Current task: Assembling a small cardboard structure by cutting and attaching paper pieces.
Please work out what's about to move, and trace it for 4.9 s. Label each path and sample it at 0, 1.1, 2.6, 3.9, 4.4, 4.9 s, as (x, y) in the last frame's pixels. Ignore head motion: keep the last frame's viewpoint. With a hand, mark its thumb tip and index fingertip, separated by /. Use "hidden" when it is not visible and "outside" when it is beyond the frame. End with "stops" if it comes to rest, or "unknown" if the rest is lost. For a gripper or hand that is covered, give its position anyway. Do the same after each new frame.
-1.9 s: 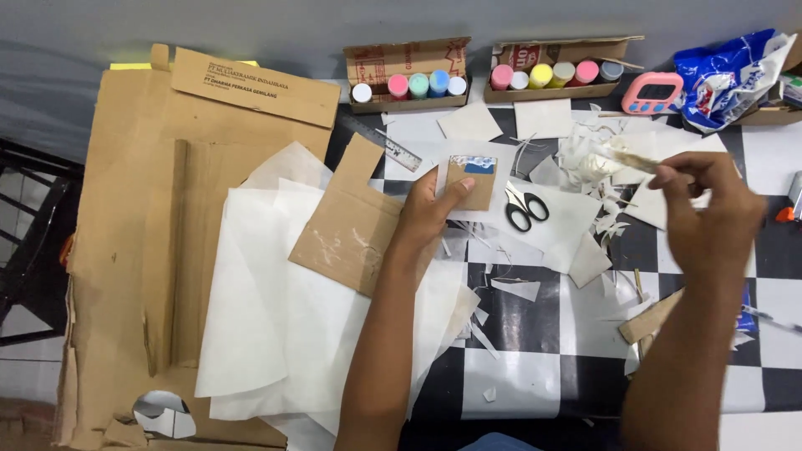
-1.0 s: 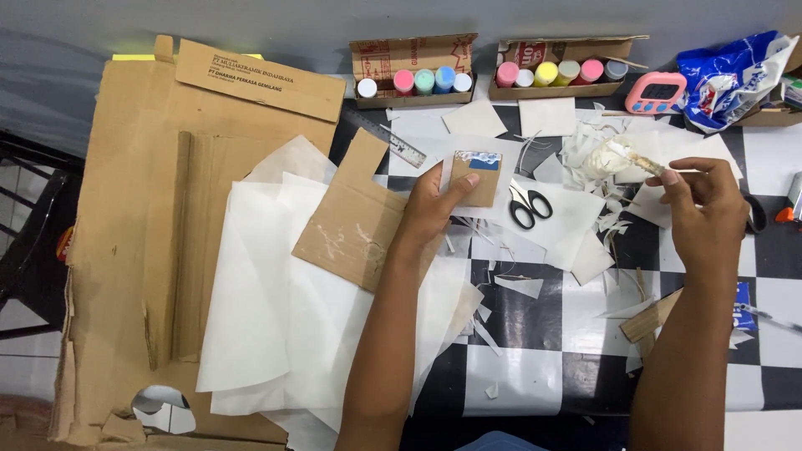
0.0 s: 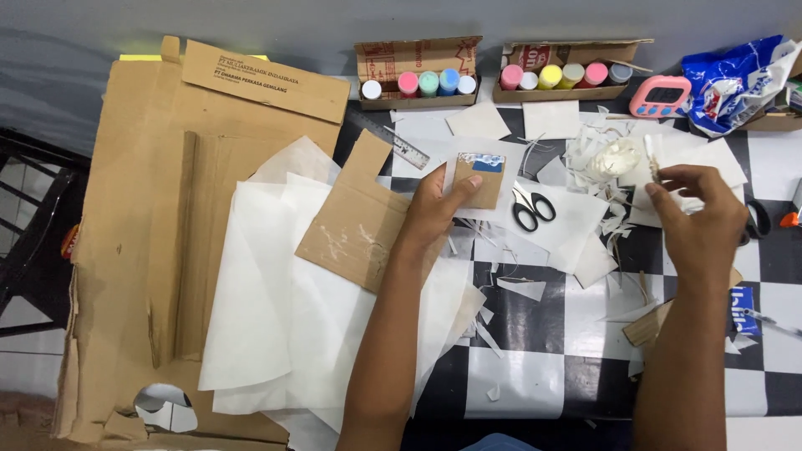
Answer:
small cardboard square with white paper backing: (479, 182) (477, 182) (494, 219) (487, 211) (488, 201) (501, 206)
flat wooden glue applicator stick: (653, 164) (650, 169) (640, 176) stops
left hand: (477, 177)/(480, 168) (476, 178)/(482, 171) (491, 219)/(496, 211) (493, 192)/(494, 189) (490, 174)/(490, 182) (493, 190)/(494, 189)
right hand: (649, 186)/(666, 174) (642, 174)/(652, 164) (516, 191)/(510, 191) (501, 197)/(506, 185) (512, 186)/(522, 172) (518, 187)/(521, 184)

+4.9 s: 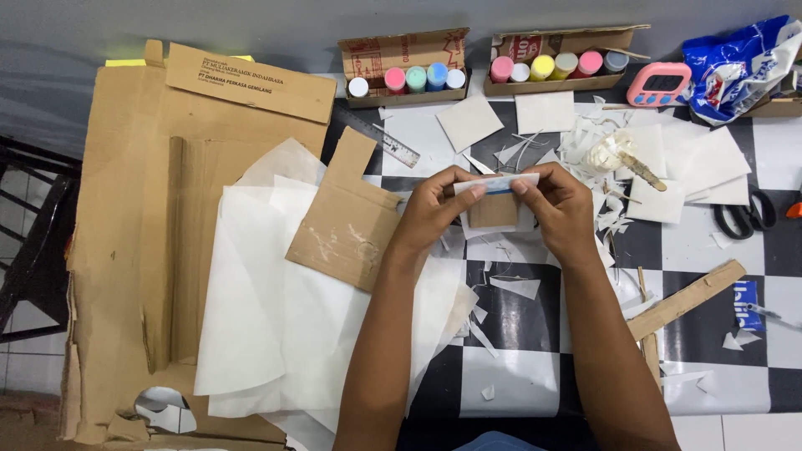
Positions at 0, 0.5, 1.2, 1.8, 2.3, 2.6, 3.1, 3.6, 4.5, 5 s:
small cardboard square with white paper backing: (494, 204) (498, 191) (503, 183) (504, 176) (505, 175) (503, 175) (496, 181) (491, 187) (493, 173) (460, 155)
flat wooden glue applicator stick: (640, 170) (640, 170) (640, 170) (640, 170) (640, 170) (640, 170) (640, 170) (640, 170) (640, 170) (658, 166)
left hand: (484, 189)/(485, 188) (474, 180)/(476, 179) (475, 189)/(474, 157) (476, 185)/(483, 154) (479, 190)/(483, 151) (475, 190)/(480, 151) (464, 174)/(444, 124) (466, 170)/(446, 124) (494, 184)/(488, 169) (457, 167)/(453, 150)
right hand: (512, 184)/(516, 181) (504, 189)/(514, 181) (511, 183)/(521, 176) (519, 178)/(524, 176) (519, 179)/(525, 172) (516, 180)/(525, 172) (506, 186)/(515, 177) (503, 192)/(512, 182) (528, 173)/(547, 155) (633, 149)/(676, 161)

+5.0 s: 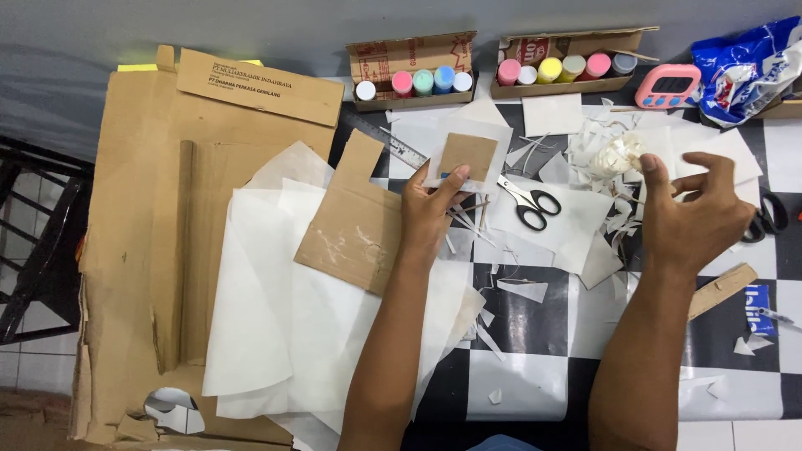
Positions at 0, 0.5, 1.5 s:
small cardboard square with white paper backing: (467, 157) (465, 155) (488, 167)
flat wooden glue applicator stick: (668, 167) (686, 163) (514, 170)
left hand: (465, 169)/(460, 151) (463, 166)/(457, 151) (489, 177)/(481, 160)
right hand: (643, 150)/(687, 162) (705, 163)/(703, 159) (525, 184)/(535, 179)

